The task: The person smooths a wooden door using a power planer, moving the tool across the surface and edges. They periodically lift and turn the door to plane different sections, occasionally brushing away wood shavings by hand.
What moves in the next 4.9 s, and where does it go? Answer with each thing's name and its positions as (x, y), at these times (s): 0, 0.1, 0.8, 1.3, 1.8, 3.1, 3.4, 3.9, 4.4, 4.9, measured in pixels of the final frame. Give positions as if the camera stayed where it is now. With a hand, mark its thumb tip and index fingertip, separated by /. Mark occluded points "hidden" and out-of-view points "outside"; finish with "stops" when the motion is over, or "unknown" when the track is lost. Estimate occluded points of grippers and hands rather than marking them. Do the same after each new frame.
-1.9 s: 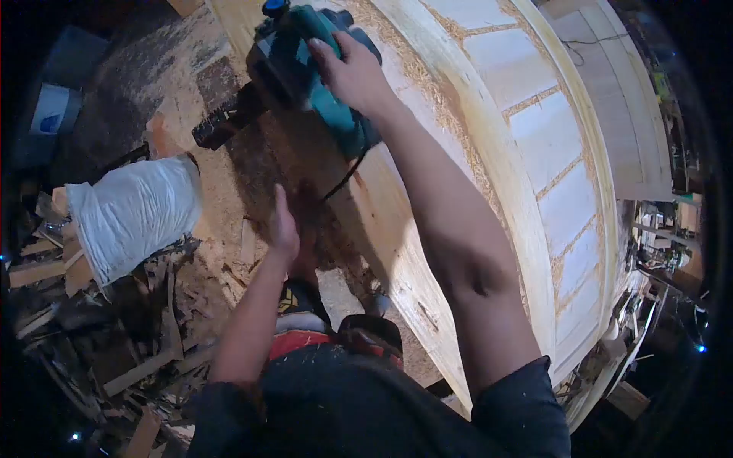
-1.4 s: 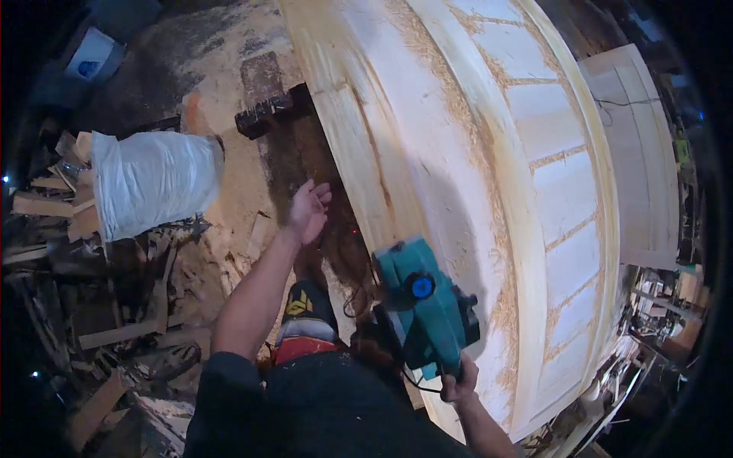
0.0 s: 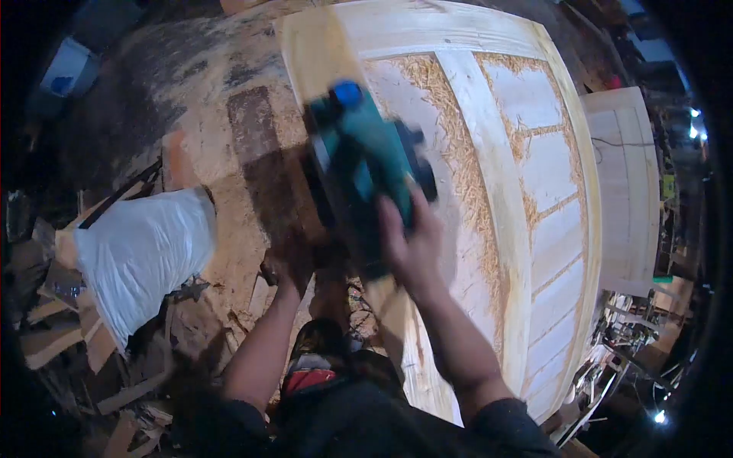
teal electric planer: (366, 172) (341, 97) (436, 327) (352, 50) (399, 238) (370, 191) (325, 16) (407, 260) (341, 344) (328, 28)
black power cord: hidden hidden (421, 408) (369, 167) (395, 333) (384, 308) (345, 115) (349, 310) (234, 354) (297, 133)
left hand: (306, 235)/(298, 238) (302, 239)/(292, 240) (303, 226)/(300, 220) (311, 226)/(307, 221) (307, 236)/(303, 231) (307, 242)/(307, 240) (309, 234)/(311, 225) (319, 46)/(316, 20) (377, 18)/(390, 2) (381, 27)/(384, 24)
right hand: (380, 206)/(394, 179) (345, 93)/(363, 83) (444, 383)/(450, 363) (344, 48)/(359, 44) (410, 310)/(417, 280) (382, 258)/(386, 231) (319, 22)/(331, 14) (404, 328)/(418, 296) (317, 381)/(346, 379) (297, 23)/(317, 38)

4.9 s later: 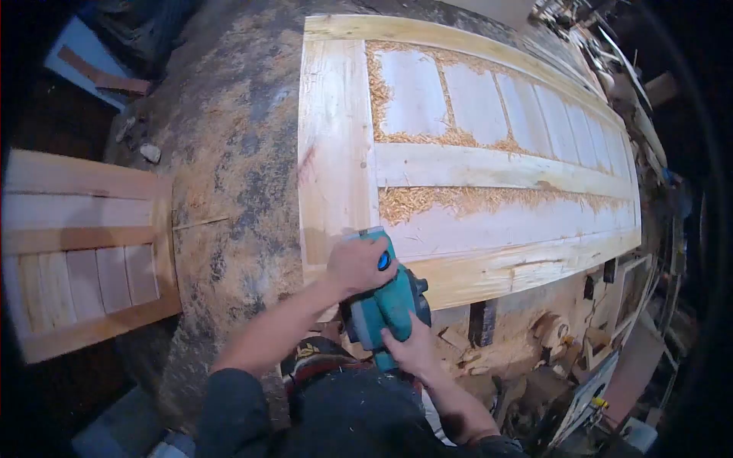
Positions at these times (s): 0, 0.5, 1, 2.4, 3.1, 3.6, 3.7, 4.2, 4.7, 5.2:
teal electric planer: (384, 303) (354, 163) (347, 82) (538, 375) (540, 396) (569, 388) (576, 384) (610, 349) (630, 322) (653, 285)
black power cord: (480, 340) (367, 258) (373, 218) (568, 338) (547, 331) (560, 325) (568, 325) hidden hidden hidden
left hand: (398, 265)/(381, 253) (296, 183)/(297, 184) (300, 188)/(301, 192) (447, 305)/(438, 274) (511, 347)/(515, 339) (553, 355)/(550, 350) (566, 346)/(563, 342) (604, 293)/(601, 288) (628, 260)/(626, 252) (636, 233)/(632, 224)
right hand: (384, 329)/(394, 313) (348, 167)/(357, 162) (349, 43)/(346, 65) (558, 374)/(551, 374) (549, 401)/(546, 401) (574, 394)/(573, 393) (579, 389)/(579, 389) (614, 352)/(613, 353) (636, 326)/(635, 328) (658, 287)/(656, 289)

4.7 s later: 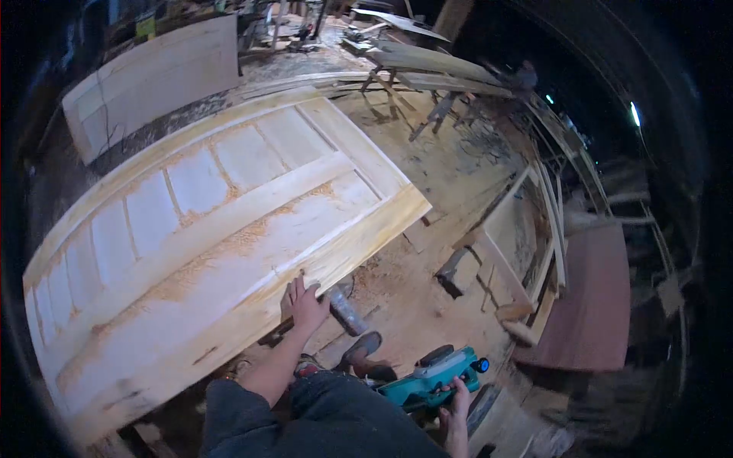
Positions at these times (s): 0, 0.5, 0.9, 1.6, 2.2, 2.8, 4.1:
teal electric planer: (433, 380) (485, 253) (463, 188) (370, 142) (300, 156) (341, 144) (315, 151)
black power cord: hidden hidden (488, 222) (405, 129) (349, 141) (373, 126) (357, 128)
left hand: (328, 298)/(319, 287) (366, 218)/(343, 217) (360, 212)/(340, 212) (339, 214)/(330, 234) (334, 215)/(330, 235) (334, 218)/(330, 236) (300, 168)/(289, 179)
right hand: (456, 378)/(460, 377) (500, 248)/(499, 252) (472, 191)/(471, 187) (386, 137)/(379, 136) (293, 151)/(285, 159) (362, 129)/(348, 129) (330, 138)/(315, 138)

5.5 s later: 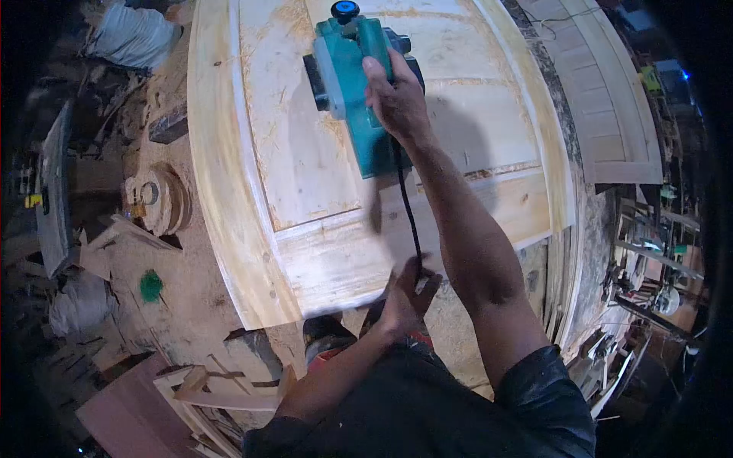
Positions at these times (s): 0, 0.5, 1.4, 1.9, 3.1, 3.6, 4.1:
teal electric planer: (357, 89) (382, 204) (371, 61) (398, 119) (388, 89) (387, 89) (389, 161)
black power cord: (410, 223) (244, 309) (256, 217) (281, 180) (262, 179) (267, 211) (271, 224)
left hand: (429, 290)/(418, 268) (192, 280)/(184, 273) (235, 134)/(225, 127) (249, 100)/(244, 96) (229, 109)/(233, 103) (250, 125)/(248, 122) (247, 135)/(244, 126)
right hand: (369, 66)/(376, 61) (406, 256)/(419, 223) (380, 62)/(393, 47) (420, 167)/(438, 139) (405, 114)/(416, 96) (406, 119)/(419, 104) (410, 211)/(425, 182)

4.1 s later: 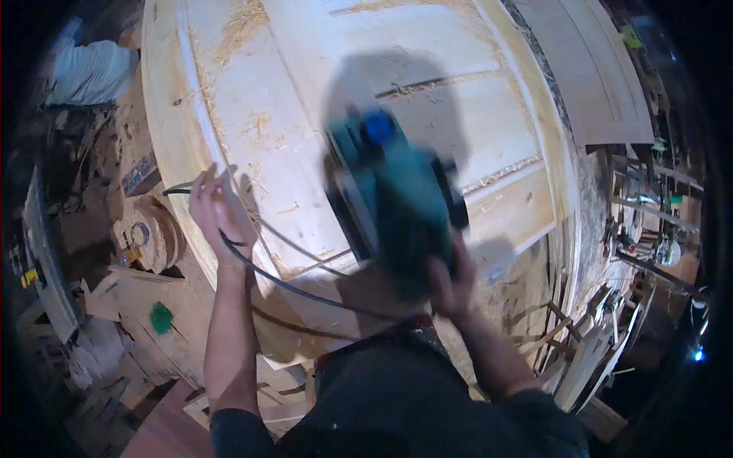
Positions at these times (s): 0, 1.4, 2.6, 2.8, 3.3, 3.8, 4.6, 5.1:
teal electric planer: (395, 204) (291, 18) (372, 119) (427, 235) (370, 95) outside (392, 139) (412, 187)
black power cord: (281, 284) (263, 166) (281, 281) (298, 282) (285, 270) (293, 161) (283, 281) (306, 295)
left hand: (231, 196)/(224, 178) (217, 192)/(223, 174) (245, 200)/(240, 178) (289, 224)/(265, 189) (259, 194)/(253, 164) (245, 178)/(235, 163) (274, 198)/(270, 176) (296, 176)/(291, 162)
right hand: (426, 260)/(436, 222) outside (393, 130)/(400, 104) (459, 304)/(464, 267) (403, 135)/(412, 106) outside (416, 172)/(424, 143) (437, 244)/(449, 207)

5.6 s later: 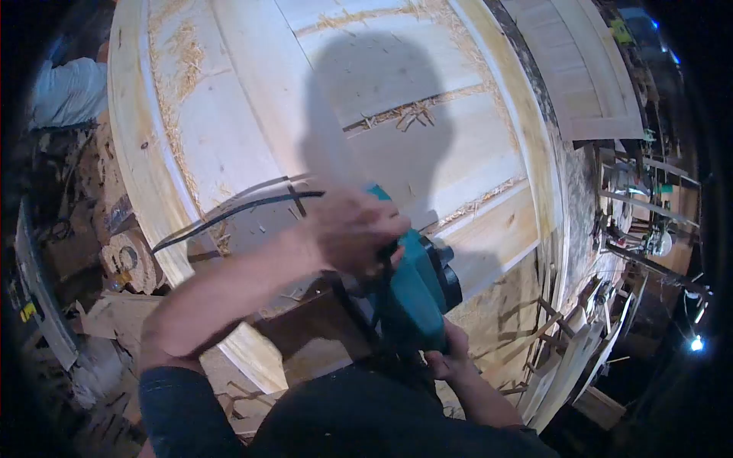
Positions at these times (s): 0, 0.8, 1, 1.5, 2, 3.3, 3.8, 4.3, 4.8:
teal electric planer: (403, 281) (301, 98) (352, 226) (316, 204) (347, 251) outside (319, 120) outside outside
black power cord: (235, 212) (270, 267) (260, 323) (247, 334) (256, 334) (191, 95) (201, 209) (213, 164) (225, 155)
left hand: (398, 253)/(384, 230) (179, 252)/(159, 236) (185, 267)/(174, 239) (215, 255)/(212, 227) (226, 268)/(204, 232) (150, 134)/(153, 126) (181, 140)/(174, 116) (182, 129)/(175, 120) (150, 137)/(157, 133)
right hand: (423, 353)/(424, 314) (292, 42)/(305, 24) (381, 262)/(392, 215) (340, 236)/(356, 190) (382, 305)/(395, 265) outside (357, 193)/(366, 150) outside outside

